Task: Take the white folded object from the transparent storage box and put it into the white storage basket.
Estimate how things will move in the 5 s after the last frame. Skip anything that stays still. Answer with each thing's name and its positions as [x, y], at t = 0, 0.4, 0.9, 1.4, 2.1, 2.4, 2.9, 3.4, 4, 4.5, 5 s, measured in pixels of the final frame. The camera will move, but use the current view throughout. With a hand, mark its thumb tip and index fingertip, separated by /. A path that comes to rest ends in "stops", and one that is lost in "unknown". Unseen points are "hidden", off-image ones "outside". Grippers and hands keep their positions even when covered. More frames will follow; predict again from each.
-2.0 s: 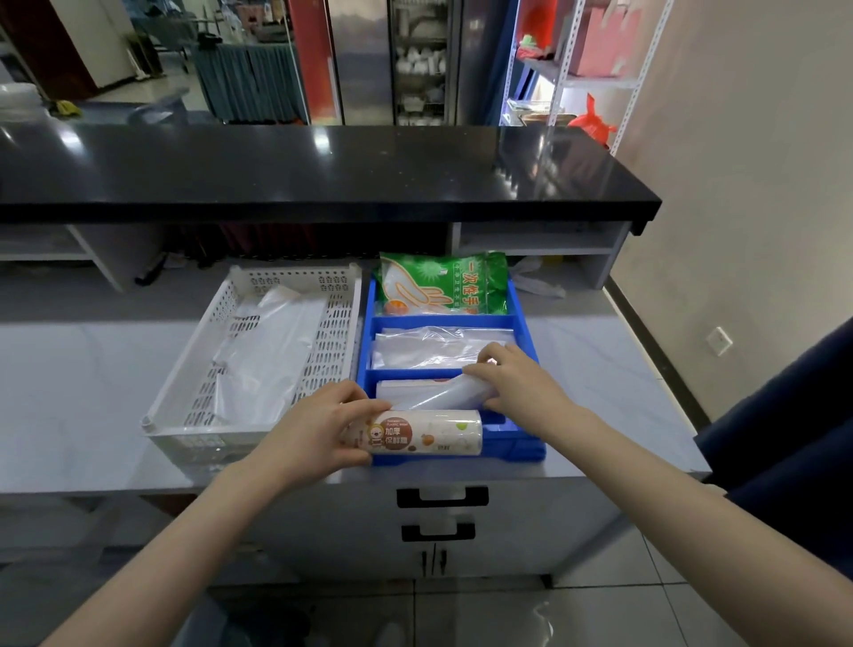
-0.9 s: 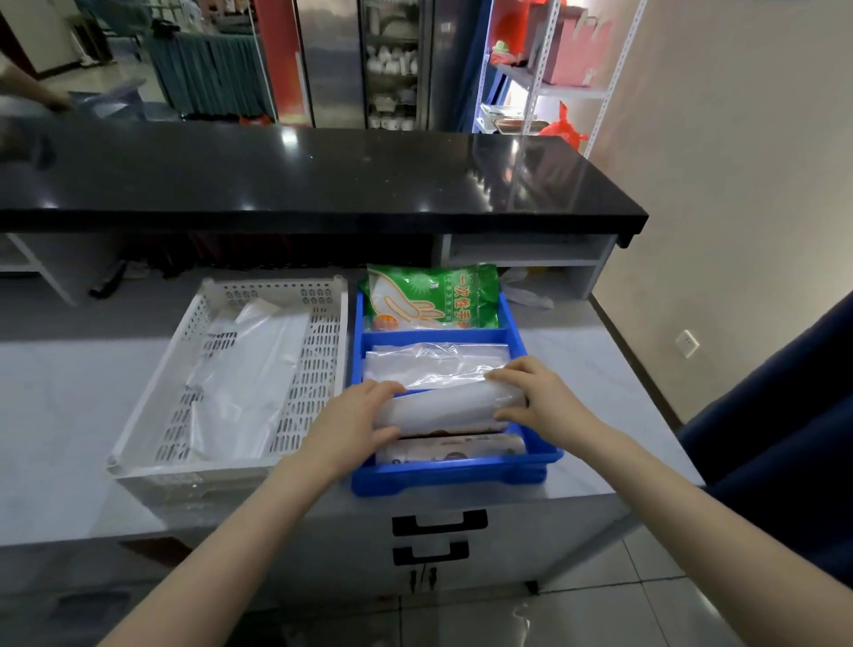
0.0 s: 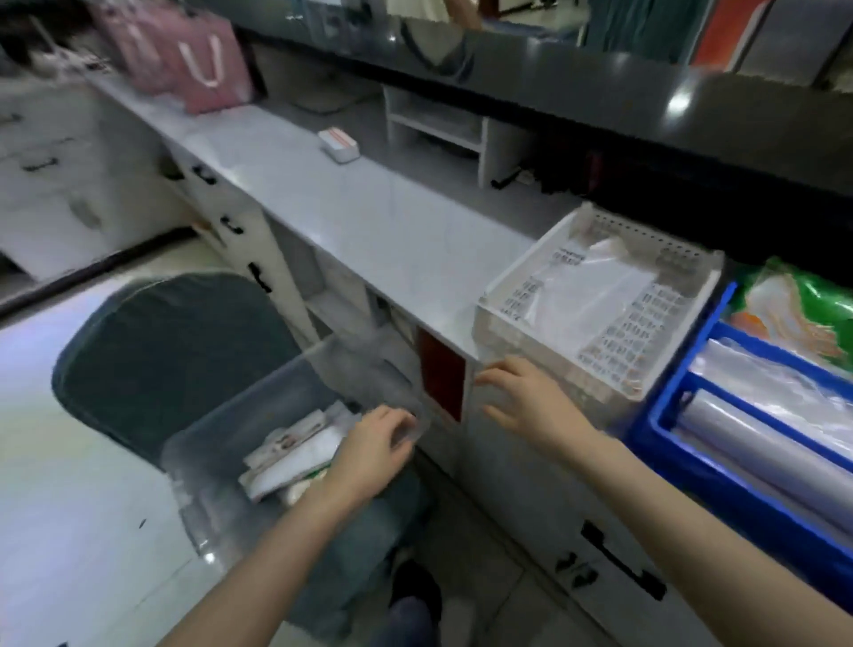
white roll with printed label: [287, 439] [287, 439] [283, 433] [287, 456] [321, 524] [321, 524] [321, 524] [321, 524] [321, 524] [321, 524] hidden
banded bundle of folded white bags: [296, 464] [296, 464] [305, 441] [317, 461] [306, 456] [304, 459] [306, 461] [309, 472] [309, 443] [356, 357] [537, 290]
left hand: [410, 442]/[415, 425] [299, 489]/[303, 476] [294, 435]/[289, 418] [307, 445]/[298, 430] [303, 461]/[294, 446] [309, 471]/[298, 460] [307, 471]/[295, 461] [304, 481]/[295, 461] [324, 449]/[315, 434] [374, 370]/[352, 360] [557, 286]/[536, 274]
right hand: [483, 406]/[474, 382] [363, 417]/[357, 406] [335, 429]/[331, 409] [344, 441]/[324, 413] [342, 441]/[322, 417] [329, 450]/[321, 422] [330, 451]/[314, 430] [337, 455]/[323, 447] [343, 425]/[337, 410] [418, 324]/[443, 251] [556, 269]/[566, 266]

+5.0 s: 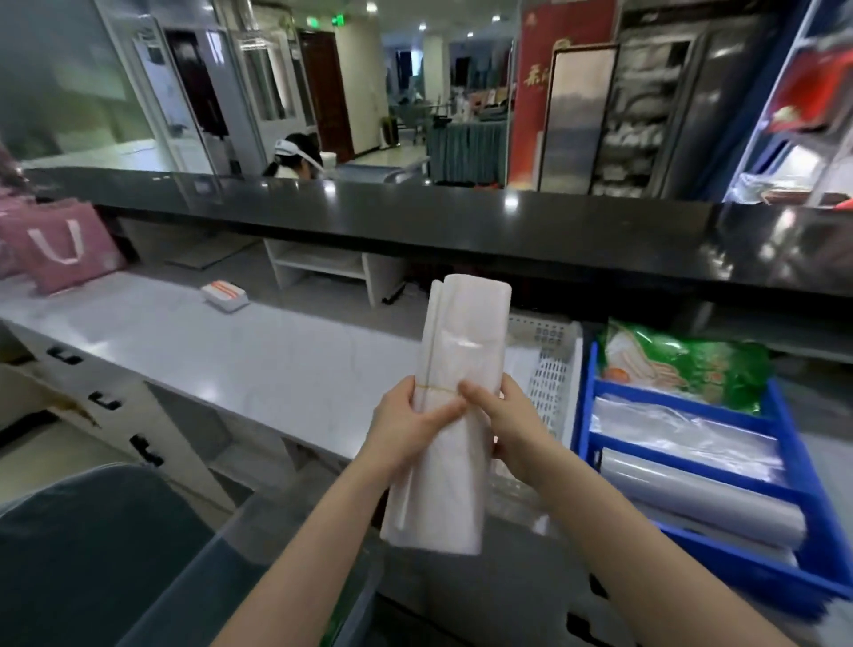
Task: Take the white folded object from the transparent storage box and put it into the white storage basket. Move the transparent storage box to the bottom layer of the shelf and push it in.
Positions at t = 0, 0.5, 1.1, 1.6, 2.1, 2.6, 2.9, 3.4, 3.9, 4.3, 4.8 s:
banded bundle of folded white bags: [450, 411] [564, 381] [559, 388] [493, 384] [501, 395] [512, 407] [507, 414] [515, 408] [513, 398] stops
loose white plastic bags: [521, 367] [497, 383] [487, 366] [456, 362] [472, 368] [483, 376] [487, 384] [490, 374] [485, 385] stops
transparent storage box: [287, 574] [287, 574] [287, 574] [287, 574] [287, 574] [287, 574] [287, 574] [287, 574] [287, 574] [287, 574] [142, 631]
left hand: [466, 401]/[446, 390] [508, 396]/[502, 382] [467, 367]/[493, 343] [429, 336]/[453, 306] [458, 339]/[482, 311] [519, 383]/[517, 361] [497, 388]/[490, 364] [512, 392]/[501, 368] [374, 426]/[376, 417] outside outside
right hand: [461, 383]/[469, 375] [574, 349]/[581, 351] [569, 357]/[577, 361] [511, 355]/[523, 354] [524, 374]/[546, 352] [532, 382]/[536, 357] [521, 389]/[528, 366] [531, 388]/[535, 364] [412, 404]/[399, 385] [306, 513]/[292, 493] [306, 531]/[303, 502]

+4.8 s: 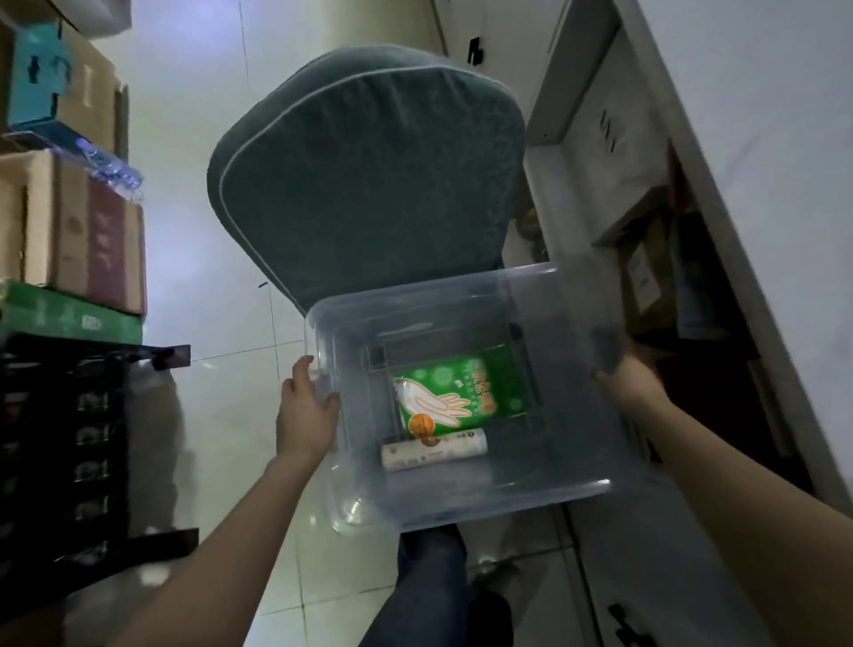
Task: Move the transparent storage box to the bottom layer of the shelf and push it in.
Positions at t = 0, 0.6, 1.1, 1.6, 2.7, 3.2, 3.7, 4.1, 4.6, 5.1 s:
transparent storage box: [460, 396] [447, 448] outside outside hidden hidden hidden outside outside outside
left hand: [334, 396]/[313, 360] [306, 405]/[296, 359] [392, 556]/[424, 509] outside unknown
right hand: [596, 372]/[613, 334] [618, 459]/[640, 415] outside unknown

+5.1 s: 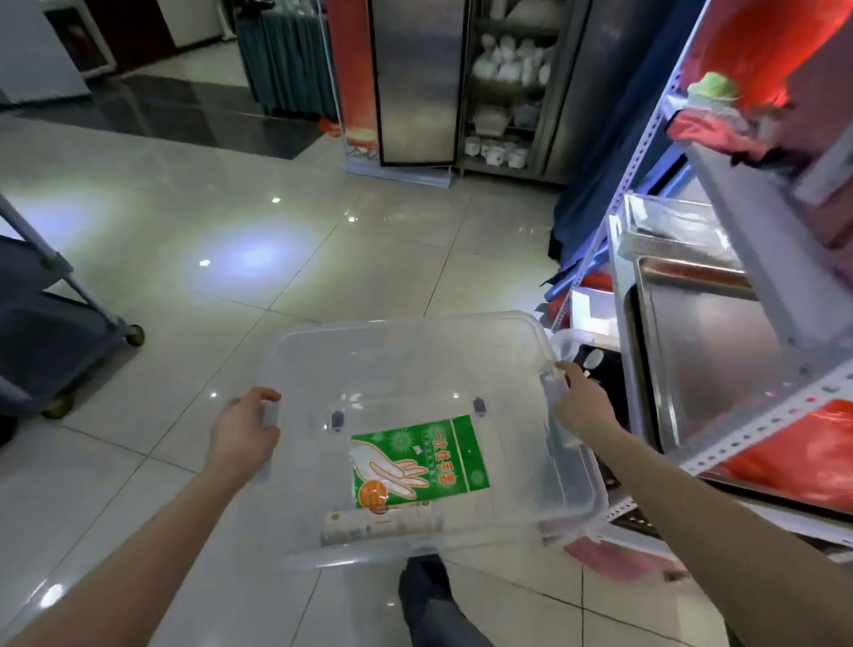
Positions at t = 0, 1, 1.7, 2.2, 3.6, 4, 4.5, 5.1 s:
transparent storage box: [420, 443] [443, 251] [511, 246] [515, 265] [499, 342] stops
transparent box lid: [580, 350] [580, 350] [580, 350] [580, 350] [574, 346] [547, 330] [512, 313] [498, 304]
left hand: [268, 431]/[274, 401] [388, 201]/[399, 192] [502, 188]/[515, 188] [527, 212]/[537, 217] [530, 299]/[538, 301] [529, 301]/[541, 298] [516, 303]/[529, 296] [494, 293]/[492, 289]
right hand: [558, 395]/[555, 366] [519, 265]/[535, 260] [535, 285]/[561, 284] [515, 298]/[536, 304] [552, 337]/[560, 350] [524, 332]/[526, 329] [473, 331]/[476, 320] [501, 331]/[501, 345]

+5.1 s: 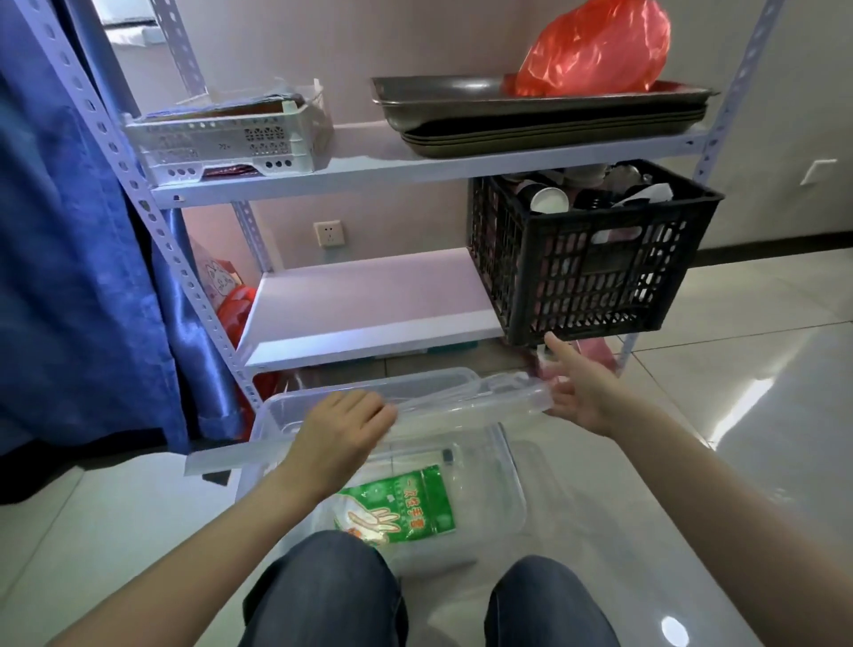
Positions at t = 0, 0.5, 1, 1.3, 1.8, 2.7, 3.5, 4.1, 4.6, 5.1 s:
transparent storage box: [386, 480] [386, 480] [386, 480] [386, 480] [386, 480] [383, 490] [382, 486] [382, 489] [381, 465] [371, 350]
transparent box lid: [386, 427] [412, 470] [394, 475] [392, 470] [386, 469] [384, 476] [384, 475] [384, 477] [383, 444] [374, 316]
left hand: [379, 421]/[384, 416] [293, 506]/[281, 485] [254, 506]/[243, 486] [248, 502]/[237, 482] [247, 504]/[237, 484] [249, 492]/[220, 495] [252, 481]/[239, 488] [259, 503]/[238, 483] [231, 483]/[209, 461] [216, 337]/[194, 315]
right hand: [534, 347]/[535, 367] [517, 446]/[529, 419] [505, 457]/[518, 435] [501, 452]/[513, 431] [490, 452]/[501, 430] [493, 462]/[518, 438] [493, 442]/[503, 454] [492, 459]/[508, 433] [503, 422]/[520, 394] [506, 303]/[527, 275]

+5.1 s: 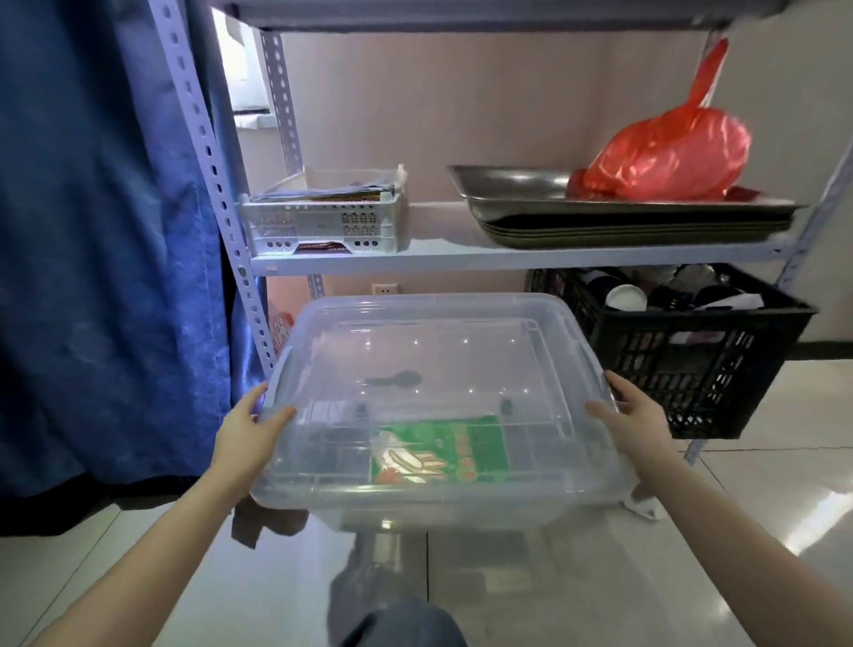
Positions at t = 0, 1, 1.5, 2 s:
transparent storage box: [437, 434] [428, 366] [430, 355] [426, 335]
transparent box lid: [437, 394] [426, 315] [430, 304] [427, 296]
left hand: [292, 407]/[273, 381] [377, 357]/[368, 353] [377, 344]/[373, 323] [379, 326]/[377, 295]
right hand: [585, 403]/[607, 373] [538, 309]/[549, 294] [500, 331]/[494, 313] [492, 317]/[486, 295]

